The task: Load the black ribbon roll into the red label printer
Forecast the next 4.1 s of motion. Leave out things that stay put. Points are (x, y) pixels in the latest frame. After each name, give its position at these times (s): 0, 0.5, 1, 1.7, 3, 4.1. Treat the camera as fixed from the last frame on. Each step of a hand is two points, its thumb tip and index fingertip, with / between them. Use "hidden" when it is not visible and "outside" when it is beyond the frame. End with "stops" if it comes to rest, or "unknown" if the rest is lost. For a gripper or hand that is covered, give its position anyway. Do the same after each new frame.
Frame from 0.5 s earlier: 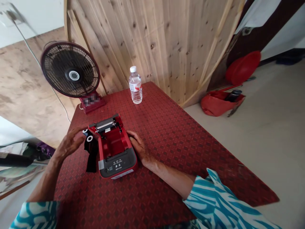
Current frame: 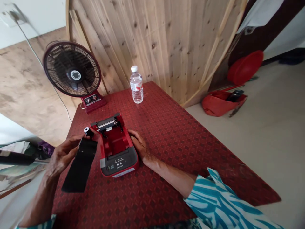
black ribbon roll with white core: (88, 146) (110, 148) (112, 146) (115, 143) (116, 145) (116, 145)
left hand: (82, 145)/(85, 137) (111, 149)/(112, 141) unknown

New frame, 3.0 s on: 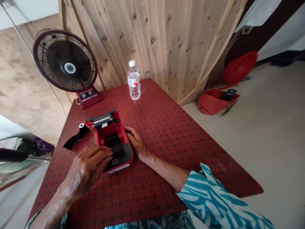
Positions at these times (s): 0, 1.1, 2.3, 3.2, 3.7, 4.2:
red label printer with black lid: (112, 144) (115, 147) (119, 146) (114, 148) (110, 146) (110, 146)
left hand: (110, 156)/(114, 156) (96, 156)/(99, 148) (89, 151)/(91, 139) (97, 154)/(98, 138) stops
right hand: (127, 133)/(122, 127) (123, 131)/(120, 125) (128, 132)/(124, 127) (127, 132)/(121, 127) (126, 131)/(122, 125) (193, 96)/(188, 92)

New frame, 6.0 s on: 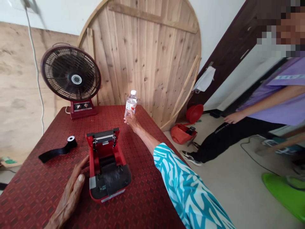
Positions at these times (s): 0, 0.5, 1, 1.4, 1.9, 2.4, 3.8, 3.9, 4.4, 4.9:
black ribbon roll with white core: (108, 162) (108, 162) (108, 162) (108, 162) (108, 162) (111, 163) (70, 172) (69, 173) (72, 169) (72, 169)
left hand: (83, 173)/(89, 156) (81, 171)/(88, 156) (81, 171)/(89, 156) (82, 173)/(90, 155) (81, 212)/(92, 169) (103, 163)/(111, 160) (70, 175)/(67, 169) (70, 175)/(68, 167) (73, 143)/(73, 138) (65, 138)/(66, 135)

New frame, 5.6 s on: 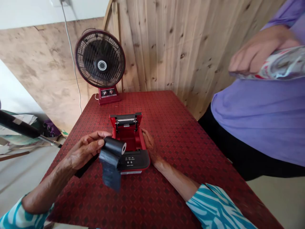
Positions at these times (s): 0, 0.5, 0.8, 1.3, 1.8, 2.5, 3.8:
black ribbon roll with white core: (115, 147) (114, 150) (94, 133) hidden hidden hidden (127, 145)
left hand: (104, 141)/(110, 136) (107, 150)/(112, 137) (89, 136)/(90, 122) (128, 141)/(131, 143) (134, 142)/(134, 145) (136, 137)/(136, 141) (128, 142)/(132, 140)
right hand: (143, 133)/(137, 129) (143, 133)/(137, 129) (142, 133)/(136, 129) (142, 133)/(136, 128) (142, 133)/(135, 128) (143, 133)/(136, 129) (200, 146)/(209, 146)

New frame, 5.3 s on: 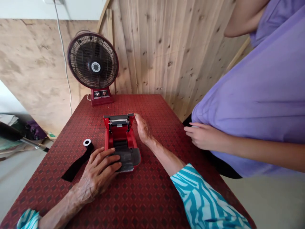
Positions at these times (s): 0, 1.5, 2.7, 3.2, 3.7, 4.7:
left hand: (114, 168)/(121, 166) (107, 170)/(108, 149) (106, 150)/(105, 140) (107, 152)/(105, 141) (104, 145)/(102, 135) (120, 137)/(123, 140)
right hand: (137, 114)/(130, 113) (135, 137)/(131, 133) stops

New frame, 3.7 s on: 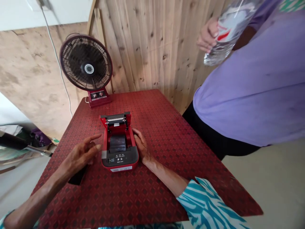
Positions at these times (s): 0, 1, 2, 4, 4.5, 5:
black ribbon roll with white core: (117, 141) (120, 141) (87, 122) (96, 129) stops
black ribbon roll with white core: (88, 146) (88, 146) (88, 146) (92, 151) (110, 138) (119, 139)
left hand: (102, 145)/(101, 136) (119, 136)/(122, 139) (88, 124)/(87, 119) (88, 155)/(103, 148) (111, 136)/(115, 128) (118, 143)/(123, 135)

